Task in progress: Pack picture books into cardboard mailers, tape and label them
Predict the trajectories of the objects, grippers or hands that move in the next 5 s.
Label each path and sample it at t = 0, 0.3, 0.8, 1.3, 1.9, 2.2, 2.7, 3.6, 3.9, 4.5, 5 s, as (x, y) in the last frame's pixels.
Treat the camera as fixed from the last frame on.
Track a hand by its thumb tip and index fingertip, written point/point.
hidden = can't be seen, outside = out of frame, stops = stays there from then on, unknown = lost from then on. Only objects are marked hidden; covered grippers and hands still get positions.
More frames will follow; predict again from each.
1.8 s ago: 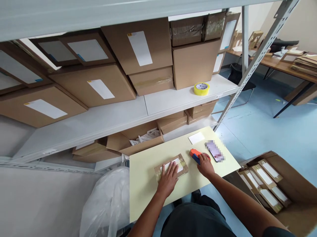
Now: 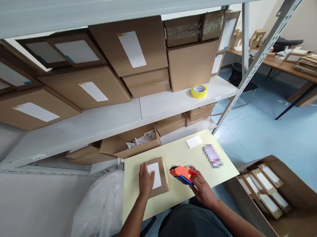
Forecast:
small cardboard mailer: (156, 176) (155, 175) (155, 175) (155, 175) (155, 176) (153, 180) (151, 181) (151, 182) (152, 185) (154, 186) (155, 182)
orange and blue tape dispenser: (183, 174) (184, 180) (186, 190) (191, 193) (189, 198) (184, 182) (181, 179) (179, 181) (181, 180) (193, 211) (197, 209)
left hand: (153, 169)/(147, 161) (173, 172)/(176, 170) (174, 177)/(175, 182) (165, 167)/(166, 170) (170, 165)/(169, 169) (165, 155)/(165, 158) (163, 157)/(161, 157) (163, 158)/(163, 159) (160, 157)/(160, 160) (158, 158)/(159, 161) (175, 189)/(176, 181)
right hand: (191, 185)/(186, 181) (193, 191)/(187, 186) (193, 205)/(190, 202) (195, 202)/(199, 204) (192, 195)/(192, 212) (187, 179)/(184, 190) (184, 175)/(180, 185) (182, 177)/(177, 185) (185, 175)/(179, 182) (194, 201)/(194, 215) (197, 198)/(197, 210)

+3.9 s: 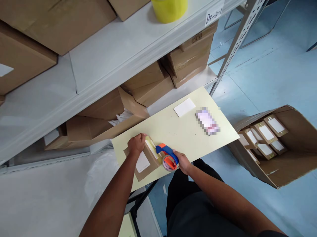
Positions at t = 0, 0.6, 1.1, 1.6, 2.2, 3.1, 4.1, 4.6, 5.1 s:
small cardboard mailer: (143, 160) (145, 160) (143, 159) (146, 152) (145, 155) (149, 147) (146, 145) stops
orange and blue tape dispenser: (168, 157) (183, 180) (187, 178) (180, 153) (179, 169) (179, 162) (183, 154) (180, 165) (180, 173)
left hand: (143, 134)/(145, 135) (141, 135)/(145, 137) (162, 164)/(164, 156) (159, 137)/(161, 137) (154, 134)/(156, 134) (150, 128)/(152, 127) (165, 142)/(167, 137) (155, 130)/(156, 129) (155, 130)/(156, 130)
right hand: (173, 149)/(168, 156) (185, 170)/(185, 180) (188, 167)/(188, 177) (184, 146)/(180, 152) (182, 160)/(179, 165) (183, 153)/(179, 158) (186, 146)/(181, 151) (184, 157)/(181, 162) (183, 164)/(181, 172)

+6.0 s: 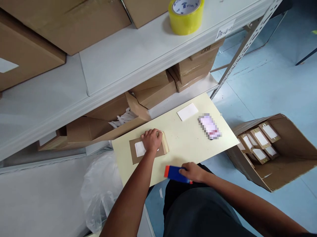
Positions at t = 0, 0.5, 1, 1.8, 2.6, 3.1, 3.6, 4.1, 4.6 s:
small cardboard mailer: (148, 147) (147, 150) (146, 154) (146, 154) (148, 153) (148, 153) (153, 154) stops
orange and blue tape dispenser: (178, 174) (190, 135) (191, 135) (191, 135) (191, 135) (191, 135) (188, 134) (171, 96) (133, 43)
left hand: (159, 131)/(159, 132) (155, 132)/(155, 134) (155, 134)/(156, 137) (156, 134)/(156, 136) (141, 140)/(142, 135) (134, 160)/(135, 157) (143, 165)/(140, 160) (145, 170)/(143, 166) (147, 173)/(145, 167)
right hand: (179, 171)/(182, 175) (191, 145)/(186, 139) (162, 143)/(160, 138) (178, 157)/(172, 156) (173, 157)/(174, 154) (168, 155)/(167, 154) (188, 142)/(187, 136) (181, 115)/(180, 109) (142, 47)/(136, 41)

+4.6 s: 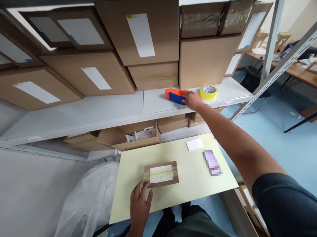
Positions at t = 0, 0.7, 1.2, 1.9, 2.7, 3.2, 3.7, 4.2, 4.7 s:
white shipping label: (195, 144) (196, 143) (192, 144) (183, 143) (181, 146) (180, 146) (176, 147) (166, 160) (162, 181)
left hand: (152, 191)/(150, 184) (191, 150)/(192, 144) (189, 151)/(187, 154) (181, 141)/(180, 141) (176, 146)/(174, 145) (174, 147)/(173, 146) (169, 146)/(170, 147) (157, 162)/(153, 164) (148, 181)/(146, 177)
right hand: (183, 100)/(180, 96) (193, 155)/(194, 149) (194, 149)/(192, 147) (190, 144)/(190, 134) (190, 148)/(186, 142) (186, 140)/(188, 135) (186, 139)/(188, 135) (183, 147)/(180, 146) (181, 180)/(179, 183)

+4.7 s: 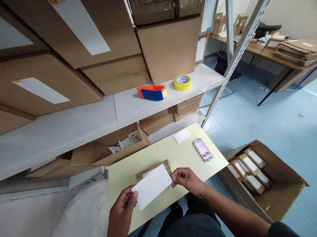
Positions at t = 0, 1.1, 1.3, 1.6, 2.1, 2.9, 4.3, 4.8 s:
white shipping label: (152, 186) (138, 213) (130, 220) outside (152, 220) (164, 200) outside outside
left hand: (138, 190)/(136, 186) outside/(127, 224) outside outside outside/(153, 234) (160, 219)/(167, 208) outside outside
right hand: (172, 178)/(172, 181) (149, 224)/(153, 223) (141, 236)/(145, 233) outside (151, 236)/(153, 234) (165, 211)/(167, 213) (115, 200)/(124, 201) outside/(89, 227)

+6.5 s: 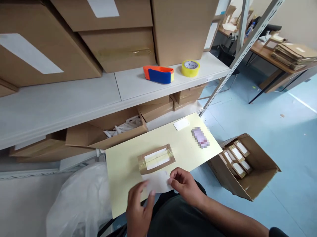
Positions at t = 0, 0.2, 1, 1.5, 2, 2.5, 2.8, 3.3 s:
white shipping label: (157, 182) (162, 183) (155, 162) (156, 160) (156, 160) (158, 160) (158, 160) (155, 157)
left hand: (152, 190)/(148, 181) (154, 185)/(154, 182) (148, 166)/(146, 166) (149, 165)/(148, 163) (149, 165)/(149, 163) (150, 166)/(149, 164) (149, 166)/(149, 163) (160, 173)/(161, 161)
right hand: (168, 179)/(171, 181) (176, 176)/(178, 179) (167, 163)/(165, 161) (164, 159)/(165, 157) (164, 159)/(164, 156) (166, 161)/(167, 154) (169, 163)/(164, 154) (165, 169)/(160, 156)

